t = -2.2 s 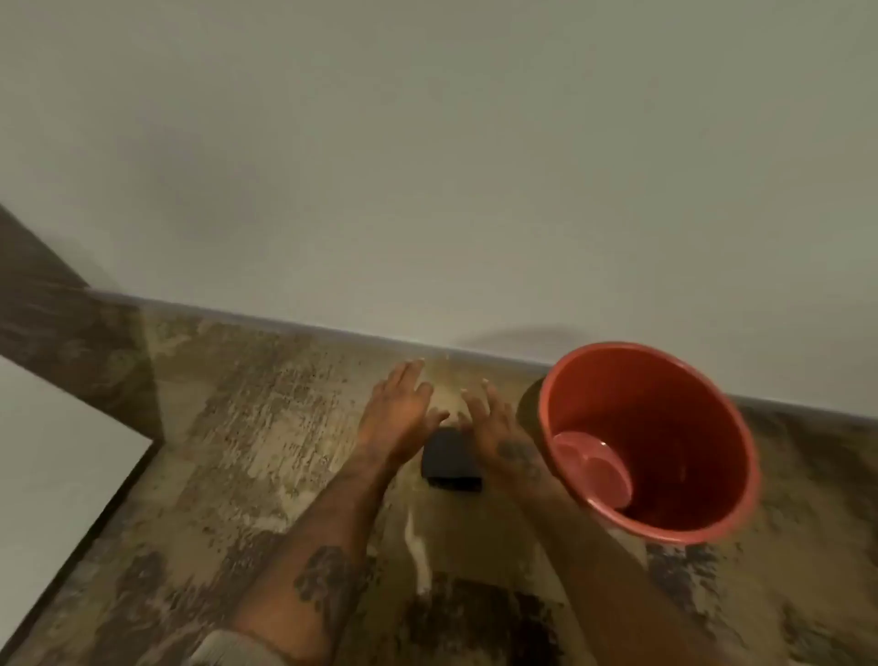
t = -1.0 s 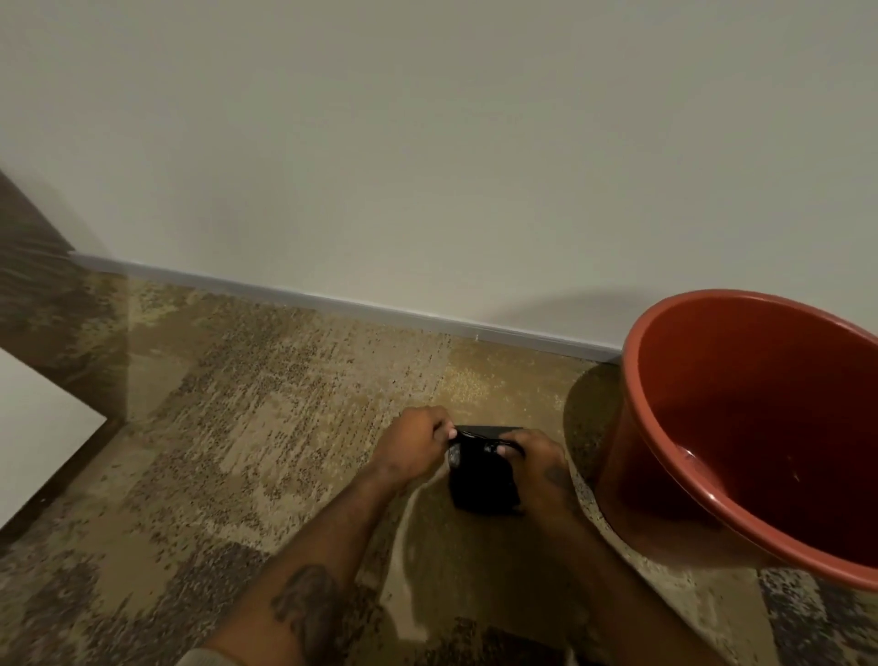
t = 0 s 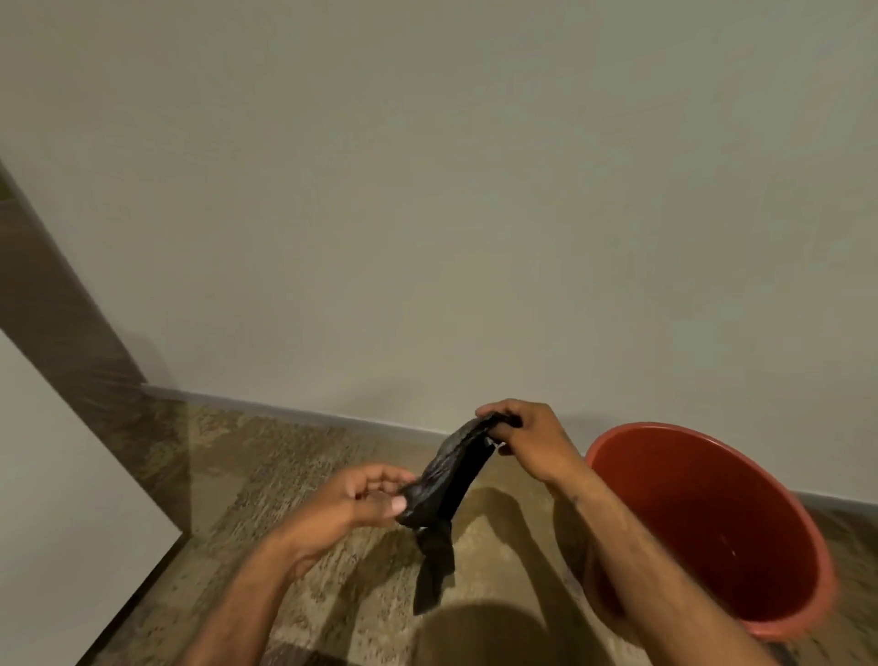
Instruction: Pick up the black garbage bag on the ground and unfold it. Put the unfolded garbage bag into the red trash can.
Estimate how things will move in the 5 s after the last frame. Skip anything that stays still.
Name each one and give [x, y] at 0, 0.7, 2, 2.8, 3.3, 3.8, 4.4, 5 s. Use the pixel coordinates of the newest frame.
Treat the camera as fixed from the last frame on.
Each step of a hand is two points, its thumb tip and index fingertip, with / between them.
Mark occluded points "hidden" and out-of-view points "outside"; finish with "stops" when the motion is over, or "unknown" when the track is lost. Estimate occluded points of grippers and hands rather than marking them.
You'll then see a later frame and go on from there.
black garbage bag: [444, 488] [475, 509] [461, 468] [468, 452] [433, 387] [450, 484] [589, 370] [824, 377]
left hand: [406, 505]/[417, 480] [416, 431]/[424, 435] [419, 395]/[440, 405] [362, 355]/[361, 379] [358, 457]/[350, 450] [309, 368]/[309, 404] [403, 226]/[417, 266] [623, 222]/[613, 265]
right hand: [490, 428]/[473, 418] [517, 429]/[505, 422] [477, 450]/[487, 422] [596, 362]/[597, 354] [561, 451]/[563, 455] [585, 371]/[585, 396] [787, 230]/[774, 257] outside

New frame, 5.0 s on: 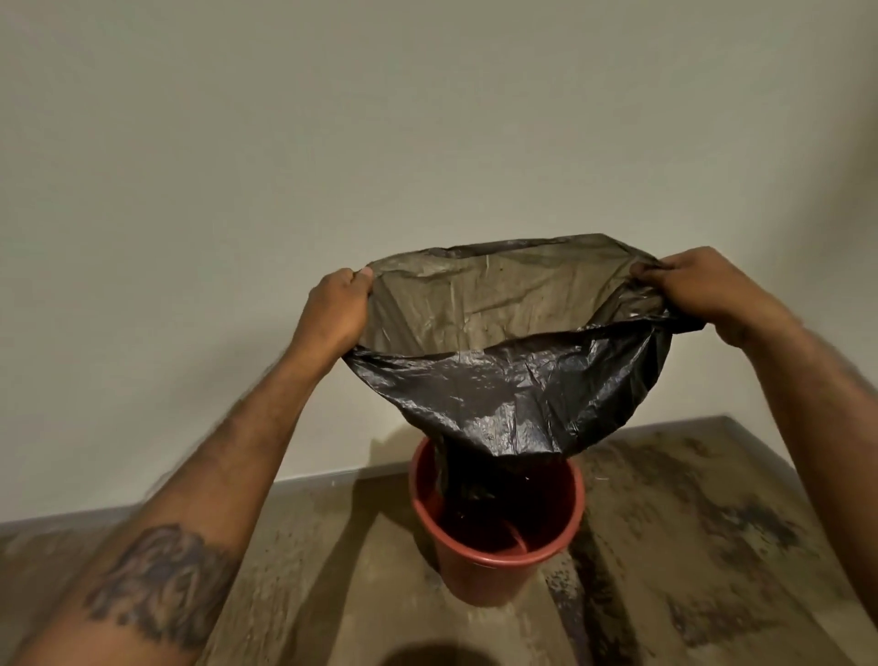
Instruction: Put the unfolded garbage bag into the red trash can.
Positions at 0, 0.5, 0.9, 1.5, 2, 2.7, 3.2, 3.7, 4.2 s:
black garbage bag: [505, 364] [517, 445] [507, 476] [497, 480] [494, 470] [506, 480] [502, 487] [495, 493] [495, 491]
left hand: [365, 266]/[363, 302] [409, 372]/[404, 398] [412, 416]/[408, 440] [414, 429]/[413, 445] [408, 421]/[410, 431] [466, 476]/[456, 448] [452, 559]/[442, 544] [426, 575]/[444, 558] [398, 482]/[398, 480]
right hand: [630, 267]/[632, 290] [615, 382]/[615, 404] [594, 424]/[599, 449] [562, 434]/[574, 449] [559, 423]/[566, 438] [553, 466]/[544, 448] [574, 541]/[581, 545] [561, 558]/[554, 557] [600, 495]/[599, 515]

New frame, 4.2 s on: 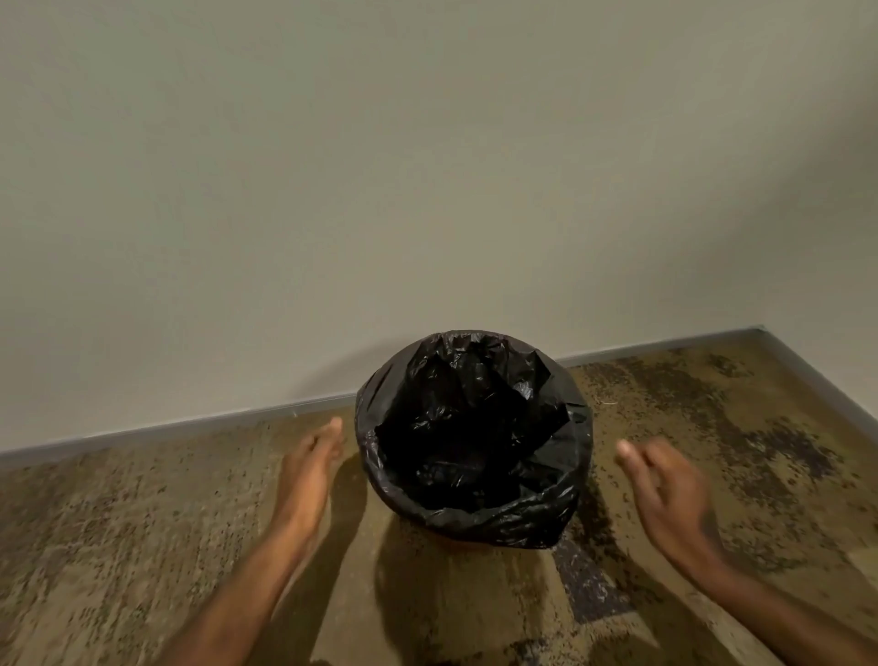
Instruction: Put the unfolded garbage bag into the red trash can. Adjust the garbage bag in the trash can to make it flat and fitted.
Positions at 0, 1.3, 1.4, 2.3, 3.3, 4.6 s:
left hand: [340, 429]/[344, 423] [456, 403]/[451, 376] [479, 460]/[477, 424] [500, 501]/[479, 457] [464, 502]/[446, 455] [398, 412]/[361, 385]
right hand: [623, 446]/[616, 467] [526, 391]/[520, 384] [481, 447]/[478, 435] [510, 460]/[452, 444] [522, 497]/[525, 460] [548, 389]/[570, 359]

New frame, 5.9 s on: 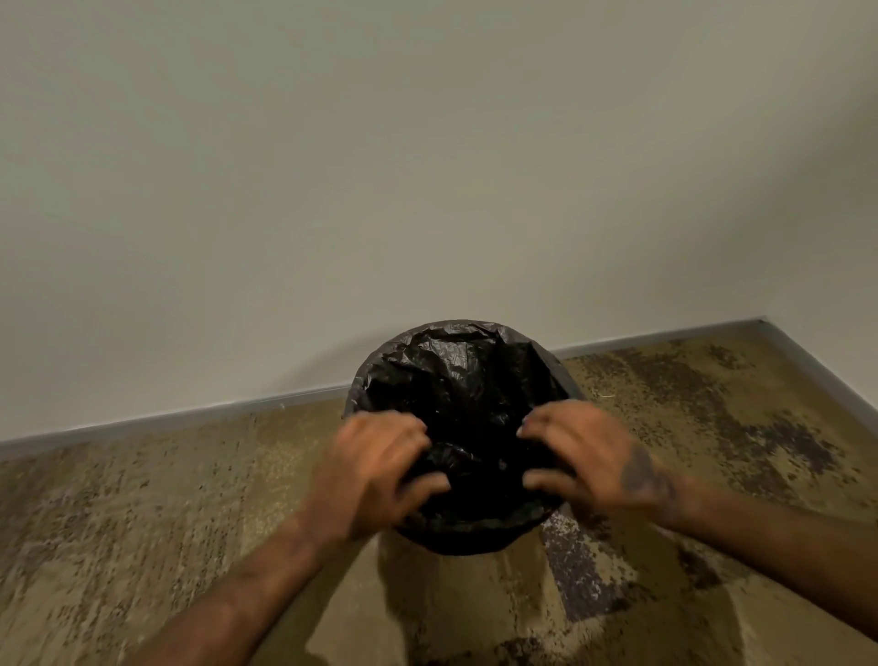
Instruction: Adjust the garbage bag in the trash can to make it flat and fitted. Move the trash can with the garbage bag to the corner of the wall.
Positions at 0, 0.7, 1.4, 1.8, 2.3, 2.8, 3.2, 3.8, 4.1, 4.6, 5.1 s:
black garbage bag: [466, 435] [470, 435] outside hidden hidden outside outside outside outside outside outside
red plastic trash can: [466, 446] [470, 446] outside hidden hidden outside outside outside outside [876, 366] outside
left hand: [446, 474]/[426, 436] [363, 404]/[372, 411] outside unknown
right hand: [524, 477]/[520, 427] [567, 385]/[567, 411] outside unknown

